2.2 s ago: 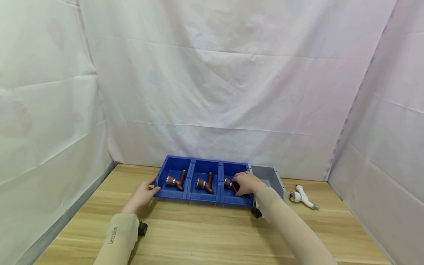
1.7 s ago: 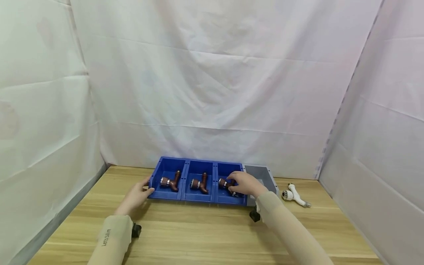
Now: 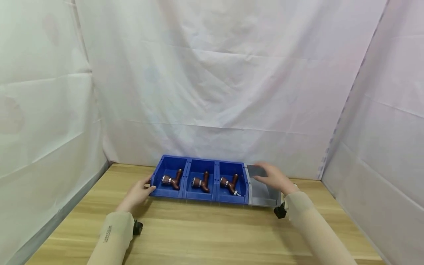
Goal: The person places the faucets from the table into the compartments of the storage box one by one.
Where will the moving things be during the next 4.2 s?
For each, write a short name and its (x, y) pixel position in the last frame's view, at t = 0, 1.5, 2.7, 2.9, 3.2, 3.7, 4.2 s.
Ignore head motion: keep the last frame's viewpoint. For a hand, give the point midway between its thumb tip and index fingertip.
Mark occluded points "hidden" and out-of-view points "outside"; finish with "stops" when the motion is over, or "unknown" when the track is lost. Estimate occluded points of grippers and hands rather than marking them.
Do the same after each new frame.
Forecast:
right hand: (254, 172) (291, 183) (293, 193) (293, 194) stops

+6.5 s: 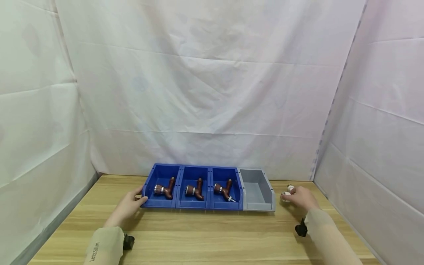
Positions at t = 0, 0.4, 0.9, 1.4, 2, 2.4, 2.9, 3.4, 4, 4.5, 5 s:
white faucet: (292, 195) (292, 196) (293, 194) (292, 193) (294, 192) (294, 192) (292, 190) (293, 188) stops

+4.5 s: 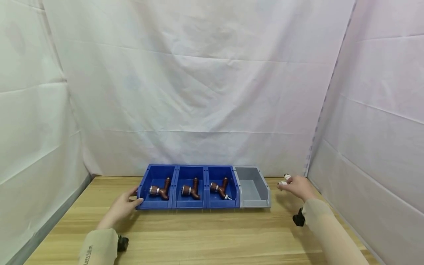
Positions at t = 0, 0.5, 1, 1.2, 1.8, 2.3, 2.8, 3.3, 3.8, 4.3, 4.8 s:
white faucet: (289, 183) (290, 182) (290, 182) (290, 181) (291, 180) (291, 180) (290, 179) (290, 178) (288, 177) (286, 176) (283, 174)
right hand: (284, 190) (284, 188) (285, 187) (284, 187) (285, 187) (284, 185) (285, 185) (284, 183) (282, 183) (280, 182) (276, 180)

